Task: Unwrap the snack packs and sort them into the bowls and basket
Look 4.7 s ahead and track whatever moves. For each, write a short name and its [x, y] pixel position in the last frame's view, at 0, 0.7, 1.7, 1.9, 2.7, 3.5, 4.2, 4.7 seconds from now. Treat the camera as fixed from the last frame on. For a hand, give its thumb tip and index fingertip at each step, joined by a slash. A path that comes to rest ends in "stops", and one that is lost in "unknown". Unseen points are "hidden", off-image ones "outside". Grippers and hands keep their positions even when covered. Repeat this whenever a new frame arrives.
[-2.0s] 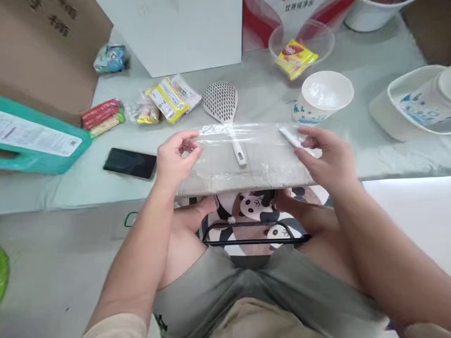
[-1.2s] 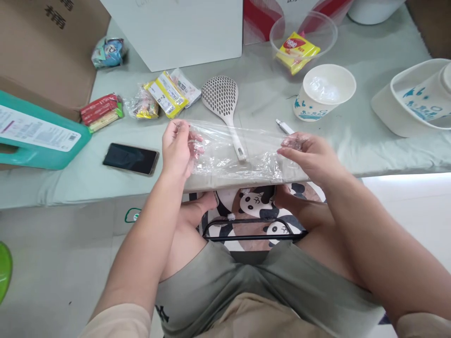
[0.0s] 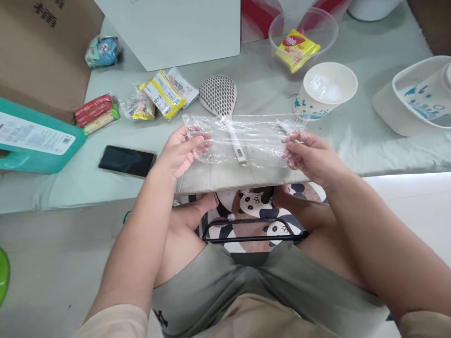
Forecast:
clear plastic wrap sheet: [245, 140] [249, 146] [246, 148] [245, 148] [227, 163] [239, 179] [267, 177] [282, 161]
left hand: [207, 141]/[200, 132] [194, 131]/[192, 136] [207, 142]/[199, 131] [204, 144]/[195, 139] [199, 135]/[189, 132] [240, 135]/[231, 116] [229, 146]/[233, 147] [250, 197]/[242, 203]
right hand: [280, 147]/[285, 143] [302, 134]/[301, 141] [281, 148]/[284, 142] [283, 147]/[287, 145] [278, 189]/[266, 188] [228, 204]/[228, 211] [293, 226]/[258, 221] unknown

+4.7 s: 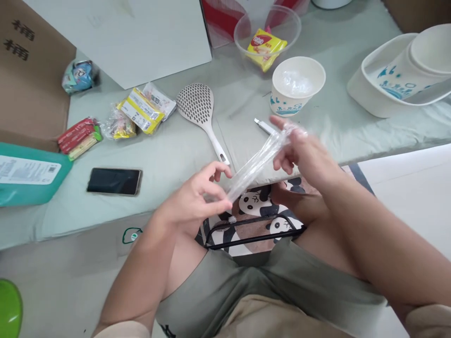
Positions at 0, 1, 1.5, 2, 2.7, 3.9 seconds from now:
clear plastic wrap sheet: [259, 163] [261, 170] [237, 182] [244, 182] [252, 163] [233, 163]
left hand: [232, 204]/[226, 211] [239, 182]/[243, 187] [234, 177]/[244, 182] [233, 172]/[254, 183] [245, 171]/[244, 175] [243, 167]/[246, 158]

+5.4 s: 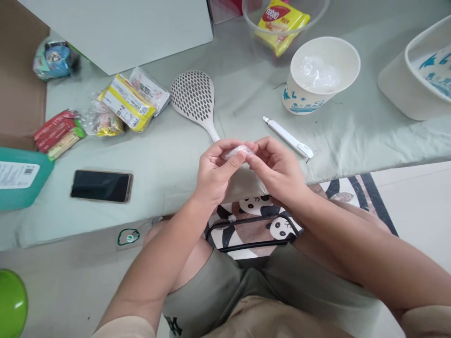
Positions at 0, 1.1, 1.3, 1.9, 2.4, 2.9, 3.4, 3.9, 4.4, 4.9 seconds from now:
clear plastic wrap sheet: [238, 152] [221, 145] [251, 117] [321, 62] hidden hidden hidden hidden hidden hidden
yellow wafer packs in clear wrap: [128, 103] [128, 103] [128, 103] [128, 103] [128, 103] [128, 107] [133, 110] [154, 111] [202, 127] [206, 127]
white utility knife: [289, 138] [289, 138] [289, 138] [289, 138] [289, 138] [289, 138] [289, 138] [289, 138] [289, 138] [280, 134]
left hand: [248, 152]/[243, 147] [230, 143]/[219, 146] [256, 122]/[251, 120] [309, 72]/[314, 66] [206, 130]/[206, 142] [105, 129]/[116, 132] [89, 129]/[118, 136] [110, 129]/[125, 125] [193, 137]/[190, 119] [192, 126]/[163, 92]
right hand: [243, 154]/[247, 157] [270, 143]/[260, 146] [274, 149]/[264, 153] [284, 133]/[279, 133] [224, 159]/[237, 163] [173, 140]/[174, 137] [135, 120]/[142, 120] [147, 143]/[152, 125] [221, 146]/[218, 142] [282, 139]/[287, 132]

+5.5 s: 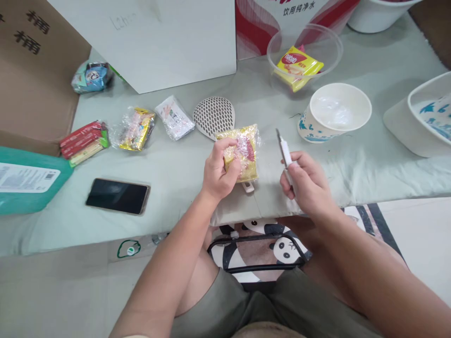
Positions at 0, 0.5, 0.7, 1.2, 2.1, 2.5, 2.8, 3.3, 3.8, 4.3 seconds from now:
yellow wafer packs in clear wrap: [240, 154] [249, 160] [252, 160] [250, 156] [226, 140] [218, 138] [220, 140] [224, 139] [256, 158] [255, 157]
white utility knife: [287, 160] [266, 180] [267, 180] [263, 180] [250, 188] [248, 186] [247, 187] [285, 158] [287, 162] [287, 162]
left hand: [238, 159]/[236, 146] [242, 166]/[247, 151] [245, 166]/[251, 151] [245, 166]/[251, 157] [224, 151]/[221, 144] [212, 141]/[206, 139] [205, 135]/[200, 139] [215, 139]/[208, 137] [247, 165]/[252, 159] [247, 165]/[252, 157]
right hand: [284, 165]/[283, 167] [258, 174]/[257, 183] [261, 175]/[259, 187] [257, 174]/[255, 192] [243, 189]/[247, 206] [240, 194]/[246, 209] [239, 197]/[243, 211] [286, 163]/[284, 160] [272, 172]/[271, 165] [273, 172]/[272, 167]

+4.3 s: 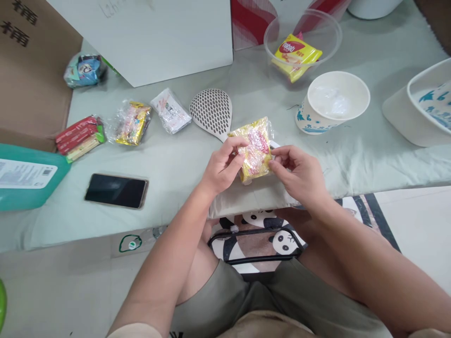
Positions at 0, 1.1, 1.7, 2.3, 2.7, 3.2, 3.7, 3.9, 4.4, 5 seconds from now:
yellow wafer packs in clear wrap: [252, 149] [246, 144] [230, 135] [251, 163] [251, 176] [254, 166] [256, 165] [254, 165] [274, 142] [279, 141]
left hand: [244, 156]/[248, 149] [241, 145]/[238, 141] [225, 134]/[206, 118] [245, 167]/[244, 142] [242, 178]/[248, 159] [244, 175]/[244, 157] [250, 168]/[249, 156] [249, 163]/[247, 155] [263, 179]/[249, 179] [257, 178]/[249, 183]
right hand: [270, 163]/[269, 159] [276, 163]/[271, 163] [272, 184]/[265, 190] [275, 162]/[272, 164] [301, 138]/[302, 146] [295, 142]/[296, 142] [264, 165]/[267, 147] [260, 168]/[257, 151] [267, 155]/[278, 146] [275, 150]/[283, 144]

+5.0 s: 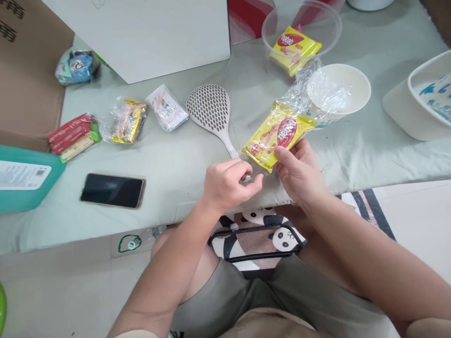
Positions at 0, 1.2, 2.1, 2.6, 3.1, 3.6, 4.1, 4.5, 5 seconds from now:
yellow wafer packs in clear wrap: [278, 137] [254, 153] [236, 142] [225, 144] [208, 138] [206, 135] [203, 135] [204, 129] [203, 133]
left hand: [257, 175]/[248, 180] [248, 152]/[250, 146] [241, 150]/[229, 122] [227, 142]/[223, 121] [215, 141]/[213, 117] [204, 133]/[212, 118] [196, 128]/[210, 122] [203, 136]/[212, 119] [198, 134]/[204, 117]
right hand: [275, 146]/[283, 139] [269, 151]/[272, 143] [260, 164]/[260, 167] [263, 164]/[267, 169] [256, 172]/[255, 169] [255, 179]/[250, 168] [266, 190]/[257, 191] [245, 184]/[249, 175] [247, 188]/[253, 190]

